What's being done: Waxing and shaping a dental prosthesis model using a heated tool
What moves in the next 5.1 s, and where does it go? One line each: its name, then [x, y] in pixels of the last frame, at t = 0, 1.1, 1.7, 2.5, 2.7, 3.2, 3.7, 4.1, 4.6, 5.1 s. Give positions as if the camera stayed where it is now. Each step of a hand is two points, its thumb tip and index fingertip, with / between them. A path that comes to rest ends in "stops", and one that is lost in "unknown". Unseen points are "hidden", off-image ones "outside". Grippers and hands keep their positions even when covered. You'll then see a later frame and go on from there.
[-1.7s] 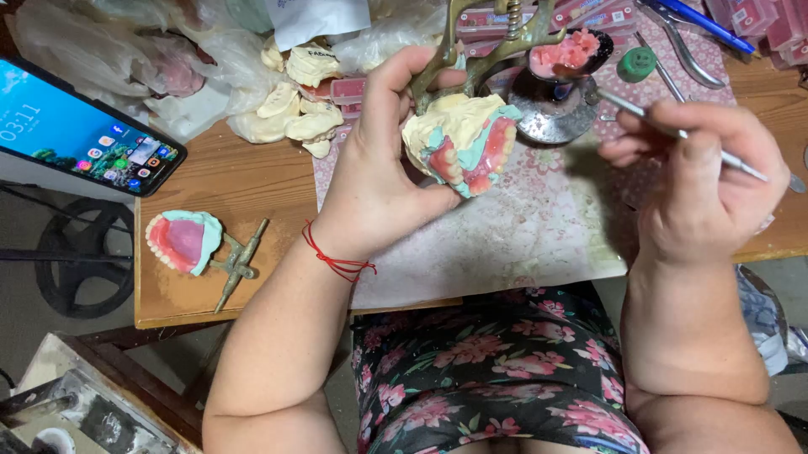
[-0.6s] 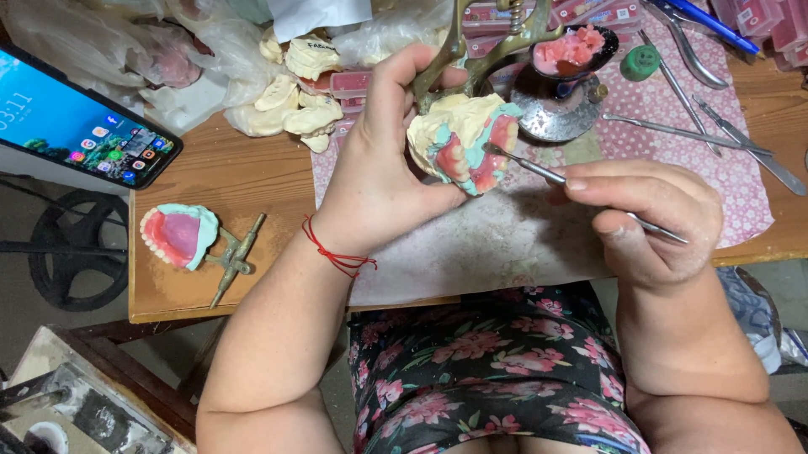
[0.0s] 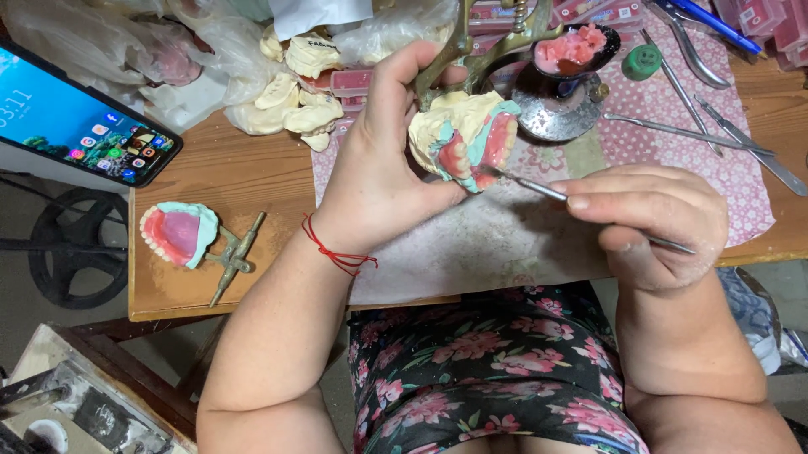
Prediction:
denture model on brass articulator: [463, 125] [466, 128] [462, 137] stops
double-ended metal wax spatula: [588, 209] [679, 111] [687, 97] [606, 175] [606, 169] [680, 104] [688, 122] [611, 178] [608, 173] [602, 170]
left hand: [489, 187]/[432, 54] [478, 195]/[445, 43] [474, 207]/[445, 46] [468, 212]/[453, 60] stops
right hand: [611, 237]/[574, 206] [706, 104]/[691, 100] [713, 85]/[687, 84] [628, 184]/[605, 170] [630, 182]/[609, 165] [717, 97]/[681, 88] [720, 117]/[685, 107] [638, 187]/[611, 171] [631, 182]/[610, 164] [623, 182]/[607, 166]

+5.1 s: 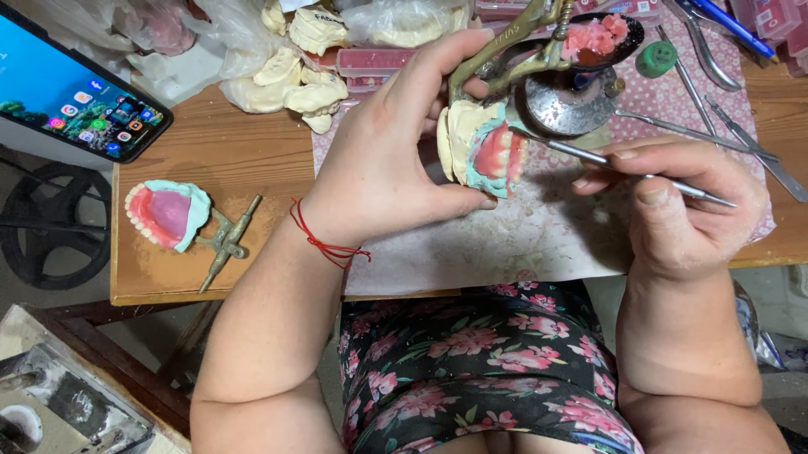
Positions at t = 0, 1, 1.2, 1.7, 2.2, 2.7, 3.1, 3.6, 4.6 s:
denture model on brass articulator: [480, 127] [479, 127] [478, 127] [483, 122] [479, 110] stops
double-ended metal wax spatula: [622, 166] [634, 169] [635, 169] [730, 111] [740, 112] [692, 97] [726, 195] [794, 159] [764, 112]
round metal spirit burner: [568, 100] [568, 100] [568, 100] [568, 100] [568, 100] [574, 98] [579, 128] [581, 136] [581, 136]
left hand: [482, 204]/[483, 40] [481, 205]/[479, 39] [480, 203]/[478, 38] [491, 200]/[480, 35] [487, 192]/[464, 19] [485, 192]/[465, 17] [486, 191]/[468, 19] [485, 192]/[460, 21] [486, 189]/[472, 20]
right hand: [646, 180]/[626, 162] [662, 182]/[638, 162] [662, 182]/[637, 163] [753, 102]/[722, 97] [799, 98]/[756, 102] [720, 65]/[691, 86] [758, 164]/[724, 185] outside/[799, 168] [757, 119]/[740, 96]

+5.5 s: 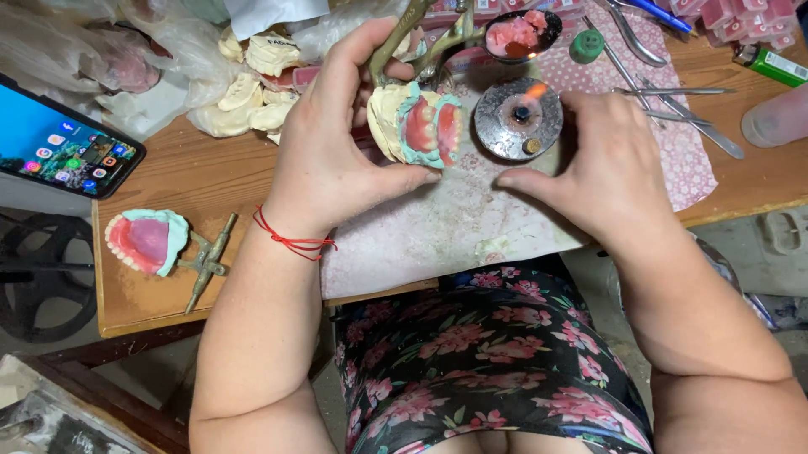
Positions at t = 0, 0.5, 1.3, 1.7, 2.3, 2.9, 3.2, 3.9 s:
left hand: [436, 170]/[392, 26] [428, 173]/[388, 27] [430, 176]/[390, 28] [431, 175]/[391, 26] [428, 175]/[390, 32] [430, 177]/[395, 40] [426, 176]/[395, 38] [431, 176]/[393, 46]
right hand: [504, 181]/[564, 94] [515, 182]/[560, 68] [526, 171]/[546, 79] [506, 169]/[550, 89] [510, 176]/[522, 151] [505, 165]/[517, 154] [510, 170]/[527, 162] [519, 165]/[540, 161]

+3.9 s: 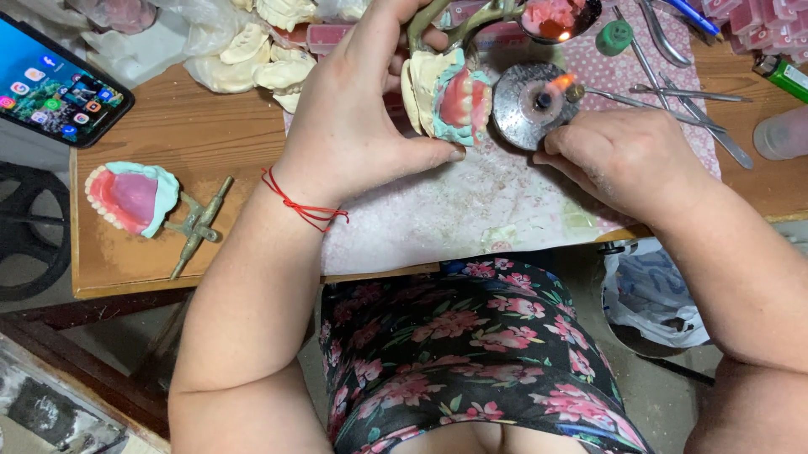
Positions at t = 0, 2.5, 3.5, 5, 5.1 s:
denture model on brass articulator: [447, 81] [453, 77] [446, 99] [443, 146] [444, 147]
double-ended metal wax spatula: [689, 93] [689, 93] [700, 124] [554, 191] [557, 190]
left hand: [454, 154]/[436, 3] [465, 156]/outside [469, 173]/[418, 34] [444, 213]/[442, 77] [443, 211]/[441, 78]
right hand: [537, 153]/[560, 151] [733, 27]/[773, 32] [677, 119]/[676, 81] [569, 206]/[544, 193] [572, 203]/[546, 189]

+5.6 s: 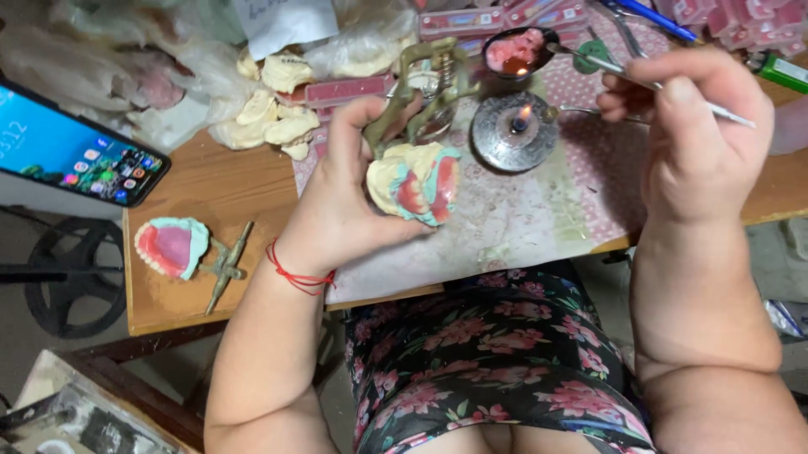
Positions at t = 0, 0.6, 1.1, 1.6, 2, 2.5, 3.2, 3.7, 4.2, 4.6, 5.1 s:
denture model on brass articulator: [414, 161] [415, 161] [415, 159] [421, 180] [409, 186] [409, 187] [425, 174] [426, 178] [426, 178] [422, 166] [412, 149]
double-ended metal wax spatula: [653, 86] [652, 79] [594, 158] [602, 176] [596, 182] [597, 182] [541, 222] [538, 222] [549, 207] [637, 96] [636, 94]
left hand: [437, 224]/[390, 112] [437, 223]/[391, 113] [438, 220]/[397, 94] [426, 242]/[391, 114] [423, 257]/[378, 125] [434, 252]/[369, 127] [434, 232]/[413, 115] [432, 235]/[416, 119] [437, 236]/[415, 119] [436, 226]/[393, 114] [431, 216]/[369, 110]
right hand: [665, 78]/[639, 66] [649, 84]/[641, 66] [606, 147]/[593, 143] [610, 164]/[590, 164] [609, 169]/[590, 168] [603, 168]/[583, 168] [569, 255]/[535, 229] [549, 242]/[525, 223] [564, 230]/[540, 210] [652, 98]/[641, 86] [634, 99]/[623, 88]

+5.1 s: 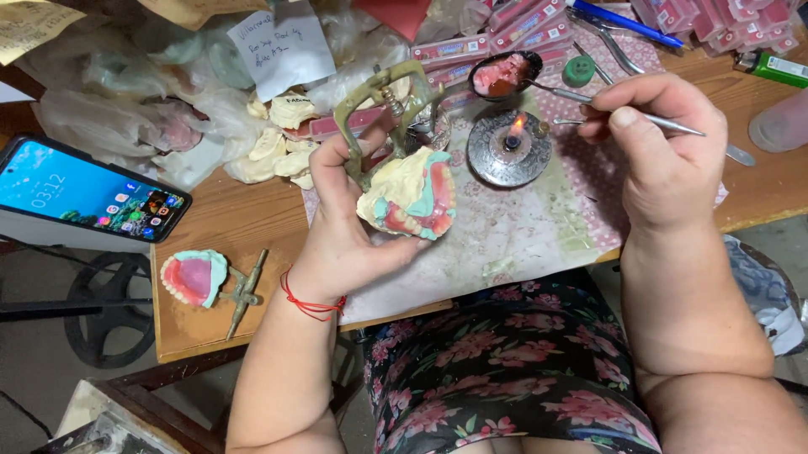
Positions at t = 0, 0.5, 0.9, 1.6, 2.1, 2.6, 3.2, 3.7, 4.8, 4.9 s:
double-ended metal wax spatula: [615, 108] [590, 145] [593, 151] [600, 95] [590, 169] [552, 212] [552, 217] [537, 207] [516, 231] [510, 230]
left hand: [427, 237]/[361, 143] [424, 245]/[336, 138] [429, 249]/[363, 120] [432, 238]/[339, 166] [434, 230]/[353, 152] [434, 231]/[362, 154] [435, 231]/[363, 154] [435, 235]/[369, 152] [441, 226]/[386, 163] [440, 225]/[387, 162]
right hand: [614, 113]/[604, 103] [601, 129]/[571, 136] [588, 135]/[574, 138] [603, 80]/[586, 83] [599, 169]/[575, 161] [559, 210]/[541, 212] [563, 220]/[543, 216] [546, 217]/[528, 208] [518, 250]/[502, 235] [513, 251]/[498, 236]

